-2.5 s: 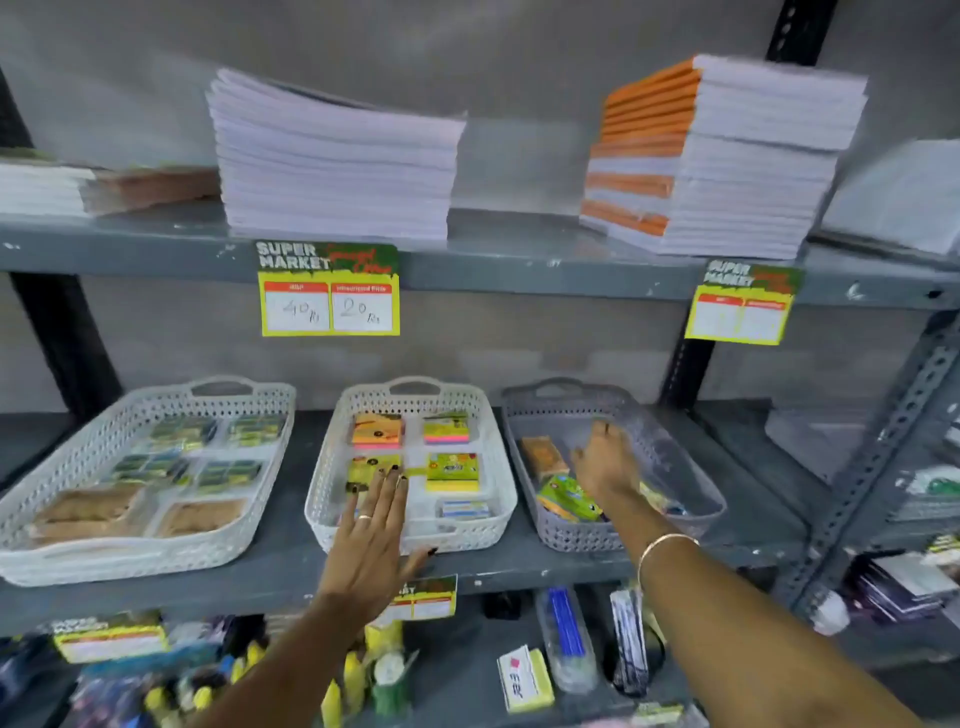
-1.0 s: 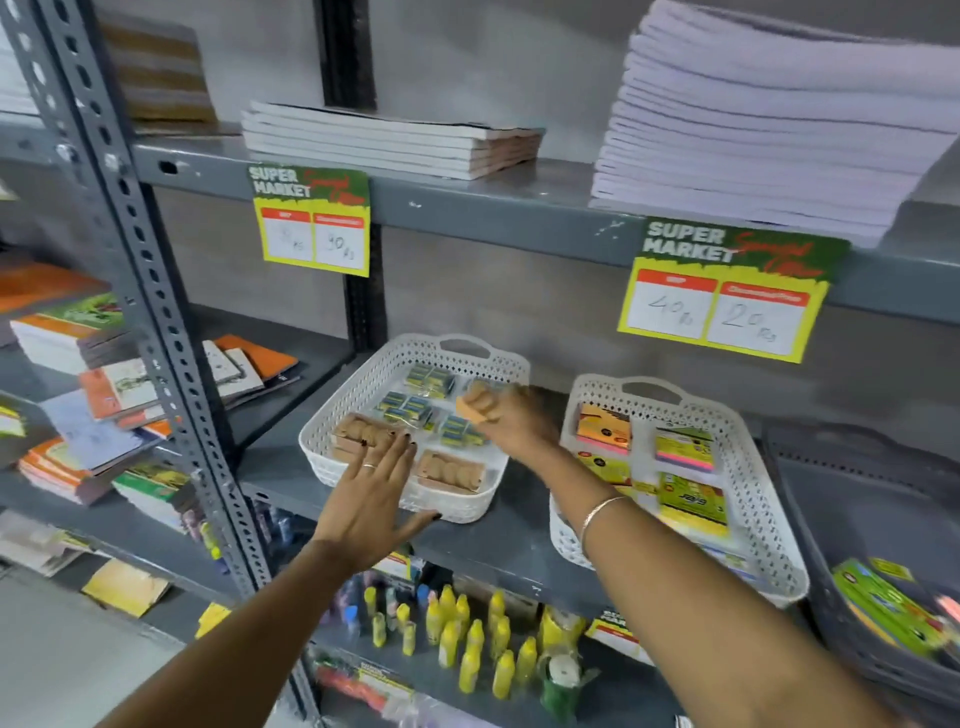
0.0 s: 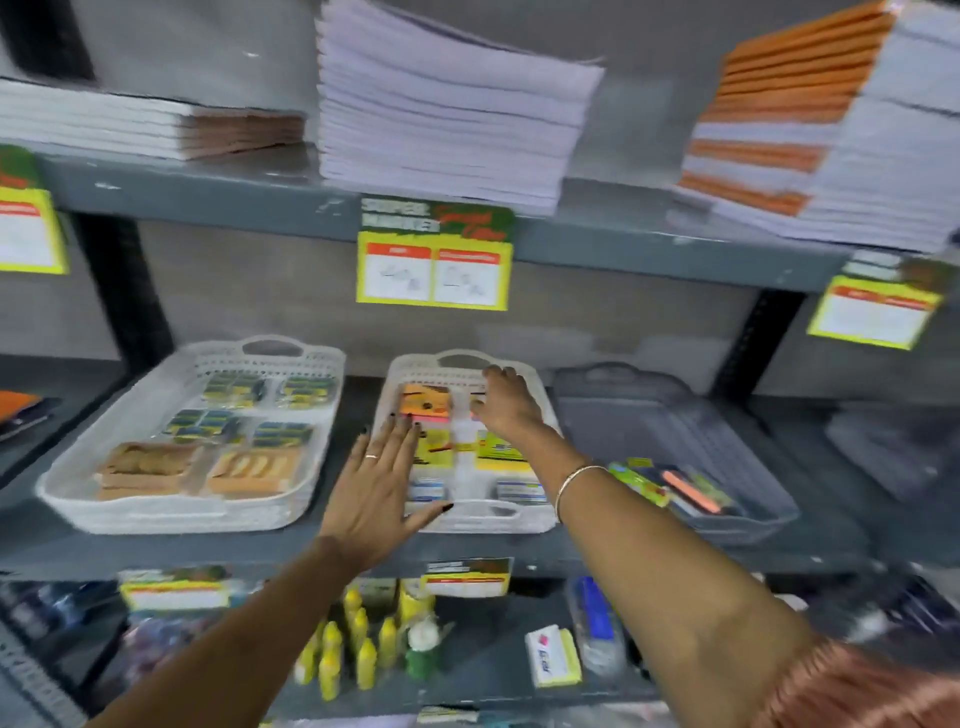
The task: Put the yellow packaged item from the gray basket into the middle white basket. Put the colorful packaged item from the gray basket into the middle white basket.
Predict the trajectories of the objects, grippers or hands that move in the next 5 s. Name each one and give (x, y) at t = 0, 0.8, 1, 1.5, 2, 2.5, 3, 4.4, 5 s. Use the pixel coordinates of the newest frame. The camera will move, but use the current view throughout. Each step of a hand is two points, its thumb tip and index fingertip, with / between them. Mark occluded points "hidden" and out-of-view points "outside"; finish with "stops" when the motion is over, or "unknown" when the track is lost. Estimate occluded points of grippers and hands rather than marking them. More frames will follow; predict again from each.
clear pack of binder clips: (706, 489) (616, 415) (597, 399) (551, 362) (269, 391) (263, 428) (278, 430) stops
yellow-green sticky note pack: (638, 483) (638, 483) (638, 483) (638, 483) (638, 483) (638, 483) (638, 483) (612, 437) (417, 430)
left hand: (462, 485)/(414, 439) (568, 516)/(514, 496) (576, 524)/(529, 470) (420, 487)/(378, 452) (230, 524)/(182, 483) (227, 528)/(183, 482) (299, 513)/(260, 453) (420, 536)/(373, 473) (392, 548)/(349, 527)
right hand: (484, 402)/(498, 374) (677, 473)/(699, 500) (688, 473)/(703, 498) (538, 368)/(567, 372) (265, 416)/(299, 403) (259, 446)/(288, 416) (373, 375)/(380, 364) (592, 448)/(620, 429) (418, 454)/(429, 413)

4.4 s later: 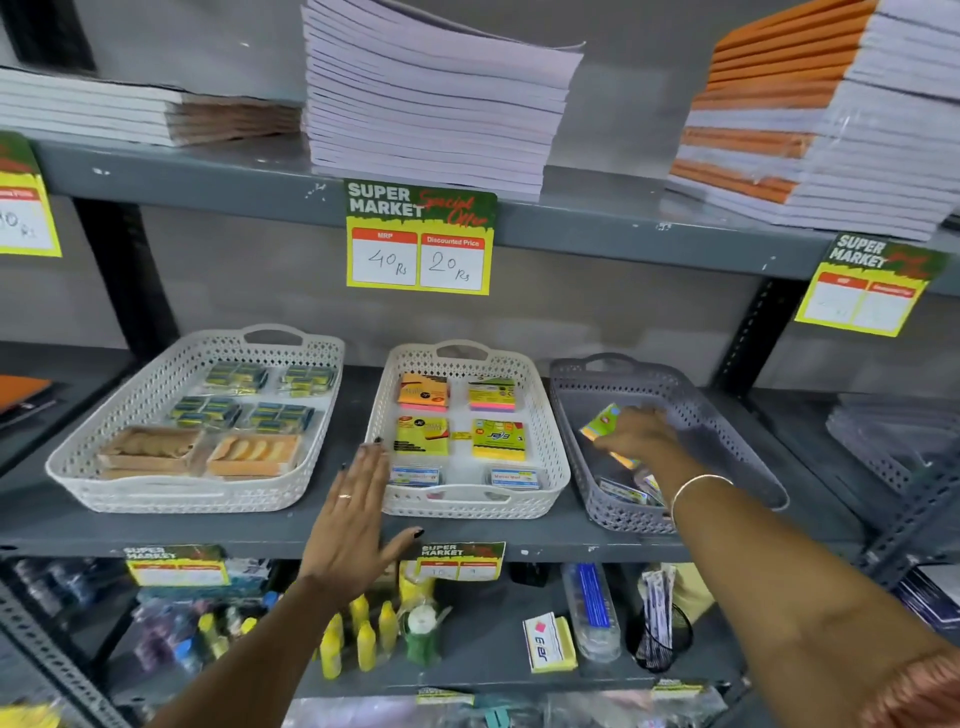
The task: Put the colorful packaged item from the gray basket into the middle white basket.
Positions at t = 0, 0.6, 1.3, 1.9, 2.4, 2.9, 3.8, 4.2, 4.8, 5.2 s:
yellow-green sticky note pack: (606, 426) (415, 419) (423, 431) stops
clear pin box with blue label: (624, 492) (624, 492) (630, 491) (635, 491) (506, 462) (524, 471) stops
clear pin box with blue label: hidden (660, 486) (660, 486) (660, 486) (660, 486) (660, 486) (550, 415) (498, 382) (400, 460) (418, 465)
left hand: (413, 518)/(369, 457) (386, 531)/(346, 511) (387, 531)/(343, 497) (388, 540)/(347, 484) (388, 540)/(346, 489) (389, 535)/(346, 487) (388, 535)/(345, 488) (388, 534)/(346, 487) (386, 533)/(345, 492) (441, 528)/(402, 462)
right hand: (586, 437)/(615, 418) (415, 441)/(426, 401) (508, 388)/(512, 368) (614, 481)/(606, 474) (507, 473)/(497, 451) (495, 441)/(514, 418) (646, 473)/(665, 460) (485, 401)/(498, 382) (401, 480)/(401, 444) (483, 420)/(489, 398)

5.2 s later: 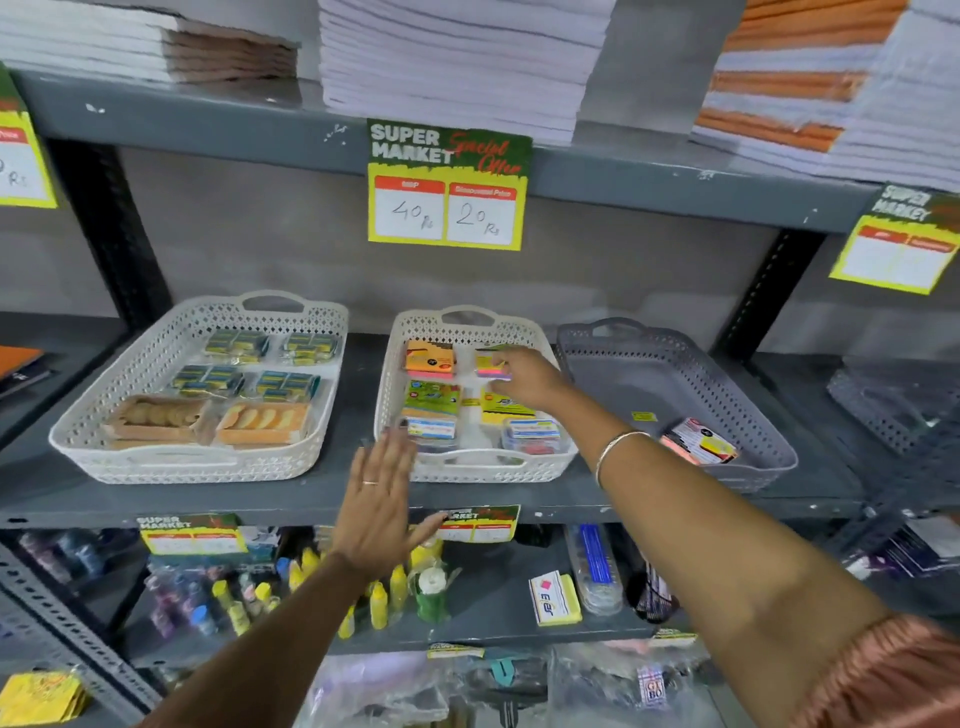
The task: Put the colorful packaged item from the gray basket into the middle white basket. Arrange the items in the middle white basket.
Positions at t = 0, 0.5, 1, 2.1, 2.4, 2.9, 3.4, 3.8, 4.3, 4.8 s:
multicolored sticky note pack: (699, 443) (698, 440) (686, 438) (495, 398) (495, 399) (497, 397) (507, 396) (507, 396) (500, 400) (497, 400)
left hand: (461, 492)/(417, 428) (590, 476)/(537, 428) (595, 487)/(560, 410) (405, 496)/(361, 457) (403, 498)/(359, 469) (457, 396)/(439, 359) unknown
right hand: (495, 385)/(500, 363) (682, 452)/(704, 426) (673, 456)/(694, 428) (497, 418)/(509, 375) (499, 420)/(506, 376) (501, 413)/(515, 410) (519, 443)/(511, 419) (509, 443)/(509, 414) (504, 424)/(503, 377) (503, 421)/(495, 375)

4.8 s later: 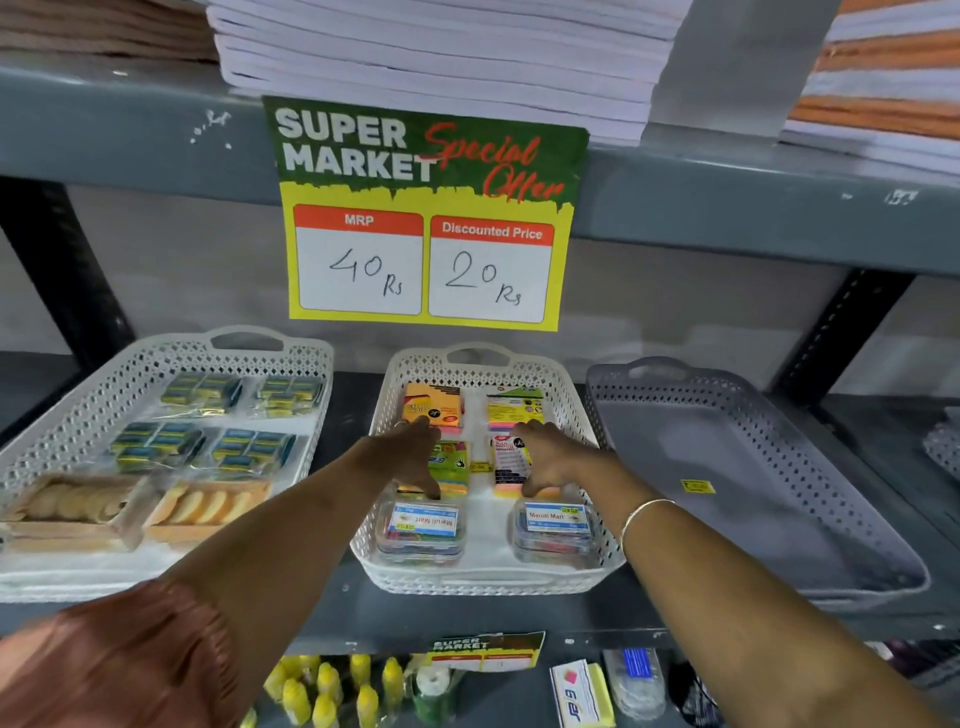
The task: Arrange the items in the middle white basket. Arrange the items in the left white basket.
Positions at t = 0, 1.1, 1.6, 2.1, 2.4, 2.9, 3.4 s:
light tan box of wooden discs: (207, 509) (197, 511) (210, 510) (242, 509) stops
brown box of wooden discs: (78, 509) (99, 515) stops
clear pack of binder clips: (156, 444) (156, 444) (156, 444) (163, 440) (181, 446) (187, 445) (199, 444)
left hand: (439, 501)/(434, 445) (69, 537)/(123, 470) (60, 540)/(116, 474) (84, 455)/(106, 401) (123, 467)/(146, 408) (140, 467)/(157, 419) (165, 474)/(176, 407)
right hand: (521, 493)/(511, 430) (196, 550)/(206, 475) (209, 544)/(204, 478) (226, 451)/(249, 401) (254, 475)/(262, 438) (249, 478)/(260, 426) (228, 468)/(254, 393)

